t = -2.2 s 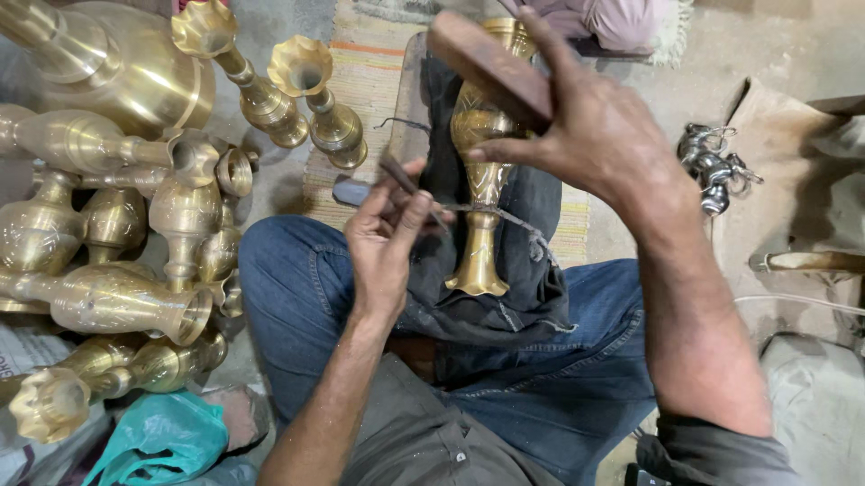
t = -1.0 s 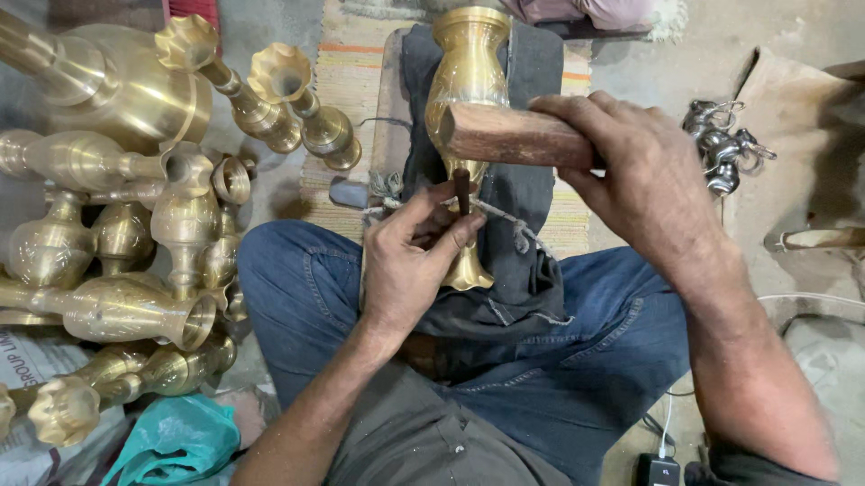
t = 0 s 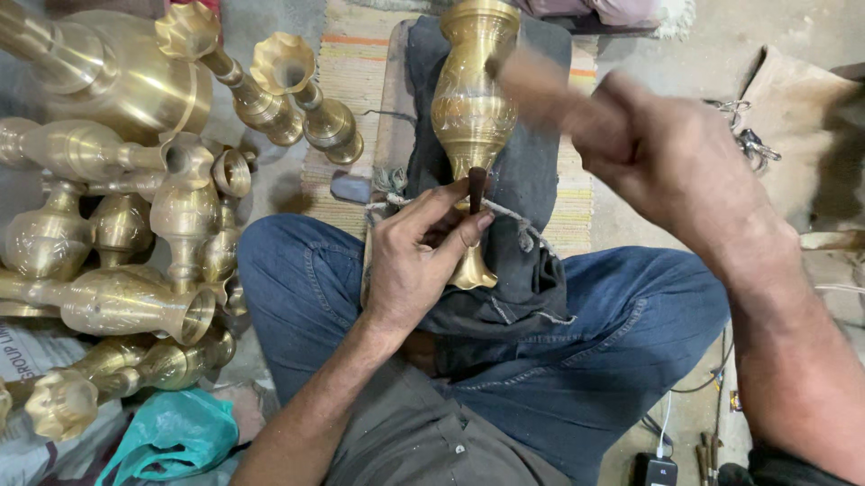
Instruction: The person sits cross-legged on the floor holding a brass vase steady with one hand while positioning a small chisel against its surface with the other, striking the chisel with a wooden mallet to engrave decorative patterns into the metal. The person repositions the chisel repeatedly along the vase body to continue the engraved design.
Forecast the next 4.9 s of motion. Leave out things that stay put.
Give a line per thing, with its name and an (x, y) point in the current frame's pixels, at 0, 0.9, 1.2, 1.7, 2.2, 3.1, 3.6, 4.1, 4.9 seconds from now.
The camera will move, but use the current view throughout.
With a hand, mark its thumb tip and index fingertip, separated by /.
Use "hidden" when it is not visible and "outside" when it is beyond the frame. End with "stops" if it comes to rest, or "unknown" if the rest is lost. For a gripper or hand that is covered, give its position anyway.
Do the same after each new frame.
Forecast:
wooden block mallet: (584, 119) (617, 69) (605, 70) (575, 156) (568, 128) (573, 156) (578, 130) (611, 78) (572, 129)
left hand: (485, 223)/(475, 179) (487, 226)/(480, 182) (486, 225)/(472, 189) (486, 229)/(475, 192) (482, 227)/(476, 185) (484, 228)/(474, 197) (481, 229)/(476, 190) stops
right hand: (584, 155)/(610, 113) (587, 113)/(623, 51) (585, 119)/(613, 73) (572, 155)/(587, 129) (568, 150)/(591, 116) (574, 166)/(583, 130) (577, 156)/(599, 123) (579, 115)/(606, 61) (571, 143)/(594, 113)

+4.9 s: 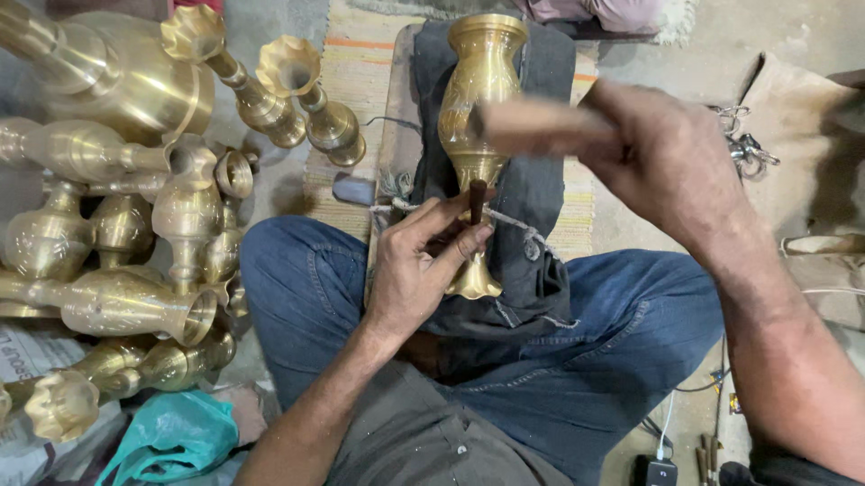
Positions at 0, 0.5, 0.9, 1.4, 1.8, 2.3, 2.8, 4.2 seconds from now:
wooden block mallet: (574, 132) (586, 98) (573, 103) (544, 65) (483, 12) (566, 17) (534, 15) (591, 186)
small dark metal chisel: (476, 207) (475, 207) (474, 212) (490, 283) (438, 199) (420, 196) (485, 206) (498, 205)
left hand: (487, 235)/(484, 193) (483, 236)/(483, 200) (483, 242)/(486, 203) (536, 278)/(531, 250) (458, 206)/(451, 180) (436, 214)/(431, 180) (491, 237)/(493, 195) (499, 238)/(494, 196)
right hand: (574, 146)/(597, 117) (571, 154)/(585, 109) (567, 152)/(593, 119) (510, 79)/(510, 45) (458, 34)/outside (520, 57)/(544, 26) (480, 37)/outside (589, 212)/(602, 179)

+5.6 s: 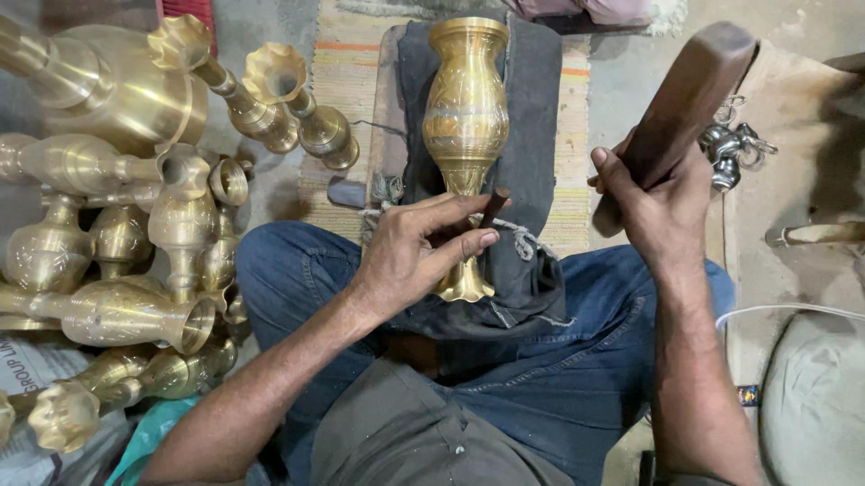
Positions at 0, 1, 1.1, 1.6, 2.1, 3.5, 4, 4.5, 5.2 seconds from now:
engraved brass vase: (465, 149) (465, 149) (465, 149) (465, 149) (465, 149) (463, 92) (477, 138) stops
wooden block mallet: (672, 124) (623, 158) (583, 174) (576, 190) (619, 164) (487, 239) (483, 314) (479, 318) (612, 201)
small dark metal chisel: (491, 213) (486, 218) (489, 215) (485, 222) (485, 225) (393, 176) (409, 204) (415, 187) (465, 186)
left hand: (489, 245)/(494, 203) (486, 247)/(496, 206) (486, 245)/(492, 205) (486, 248)/(491, 208) (478, 251)/(494, 217) (407, 193)/(403, 165) (428, 221)/(426, 194) (420, 202)/(418, 175) (473, 219)/(477, 187)
right hand: (605, 151)/(620, 154) (593, 169)/(622, 161) (587, 196)/(601, 164) (588, 199)/(599, 172) (581, 193)/(607, 165) (498, 242)/(494, 214) (490, 295)/(465, 257) (484, 302)/(453, 261) (563, 215)/(588, 206)

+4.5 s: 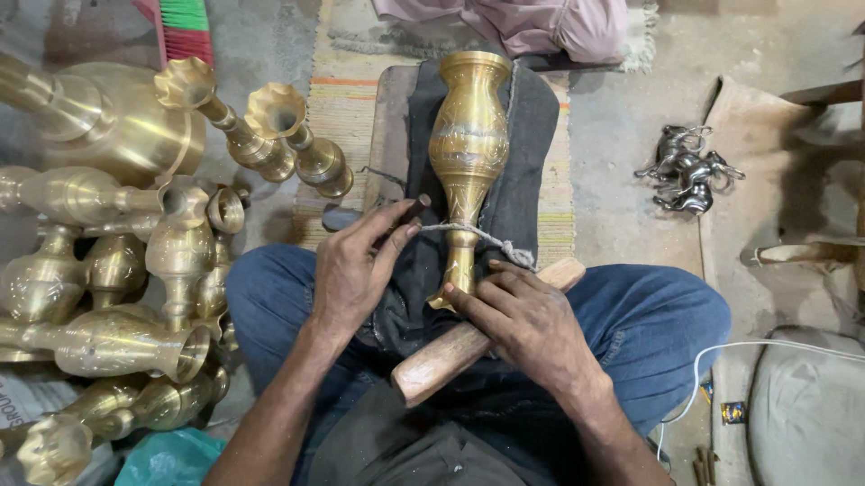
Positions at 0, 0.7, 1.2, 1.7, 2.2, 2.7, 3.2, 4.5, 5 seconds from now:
wooden block mallet: (473, 340) (596, 225) (566, 199) (580, 182) (620, 155) (652, 148) (631, 150) (588, 192) (586, 205)
small dark metal chisel: (409, 213) (458, 212) (476, 223) (487, 218) (484, 218) (486, 220) (485, 221) (484, 227) (483, 232)
left hand: (414, 228)/(412, 203) (466, 244)/(469, 213) (480, 256)/(487, 209) (488, 256)/(485, 213) (486, 253)/(487, 212) (484, 256)/(492, 218) (483, 257)/(494, 212) (475, 259)/(491, 220) (471, 256)/(489, 216)
right hand: (478, 324)/(447, 284) (551, 238)/(574, 229) (561, 228)/(575, 176) (582, 199)/(597, 167) (572, 209)/(594, 184) (575, 193)/(603, 179) (583, 206)/(599, 187) (584, 216)/(608, 198) (591, 217)/(614, 191)

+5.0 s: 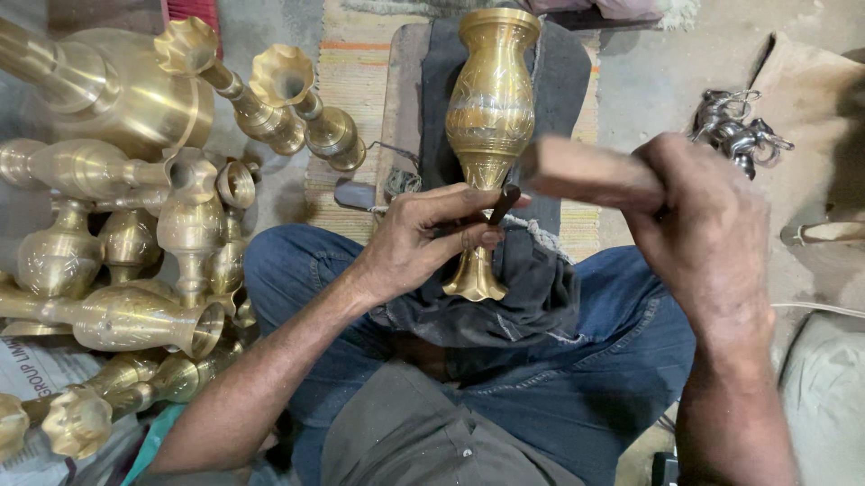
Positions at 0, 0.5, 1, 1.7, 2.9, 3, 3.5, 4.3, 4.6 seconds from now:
wooden block mallet: (615, 180) (640, 144) (603, 189) (575, 181) (556, 73) (557, 75) (550, 128) (613, 145) (618, 168)
small dark metal chisel: (501, 208) (499, 210) (494, 213) (481, 219) (418, 203) (430, 201) (477, 212) (480, 208) (480, 215)
left hand: (489, 234)/(509, 192) (484, 233)/(509, 195) (481, 233)/(502, 199) (481, 239)/(491, 218) (437, 221)/(425, 180) (448, 218)/(436, 177) (488, 226)/(472, 190) (489, 232)/(480, 189) (486, 228)/(473, 191)
right hand: (620, 192)/(648, 163) (626, 201)/(643, 178) (622, 195)/(646, 168) (585, 186)/(600, 158) (512, 120)/(539, 12) (516, 120)/(535, 33) (568, 159)/(571, 99) (615, 164)/(645, 130) (635, 173)/(641, 139)

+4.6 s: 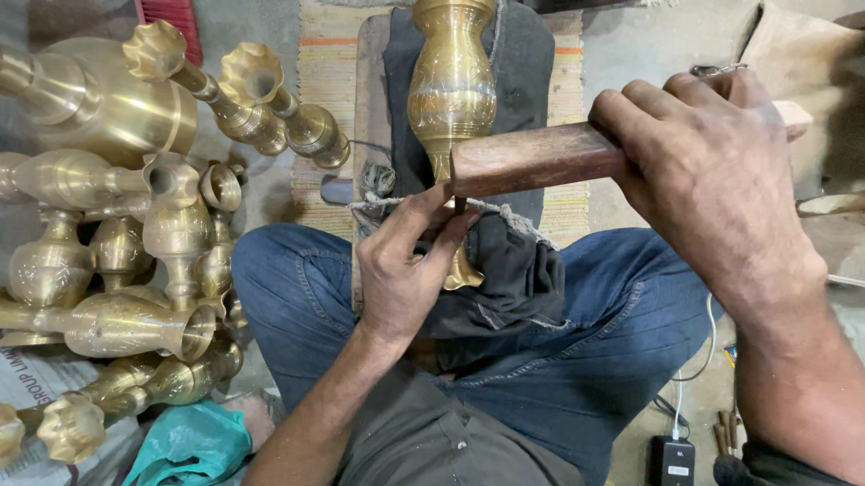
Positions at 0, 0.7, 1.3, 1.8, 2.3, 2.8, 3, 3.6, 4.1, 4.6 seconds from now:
wooden block mallet: (595, 151) (588, 152) (571, 132) (578, 150) (572, 150) (556, 127) (557, 138) (578, 112) (572, 164) (578, 154)
left hand: (468, 219)/(451, 182) (468, 220)/(451, 179) (466, 219)/(452, 178) (469, 220)/(452, 186) (467, 218)/(450, 184) (471, 222)/(452, 186) (467, 223)/(449, 187) (468, 222)/(452, 179) (473, 223)/(460, 198) (474, 225)/(460, 189)
right hand: (613, 156)/(615, 120) (603, 160)/(607, 127) (587, 150)/(607, 114) (593, 155)/(593, 119) (585, 154)/(591, 123) (577, 152)/(596, 119) (585, 144)/(596, 113) (578, 147)/(609, 111) (590, 167)/(596, 141) (585, 156)/(596, 132)

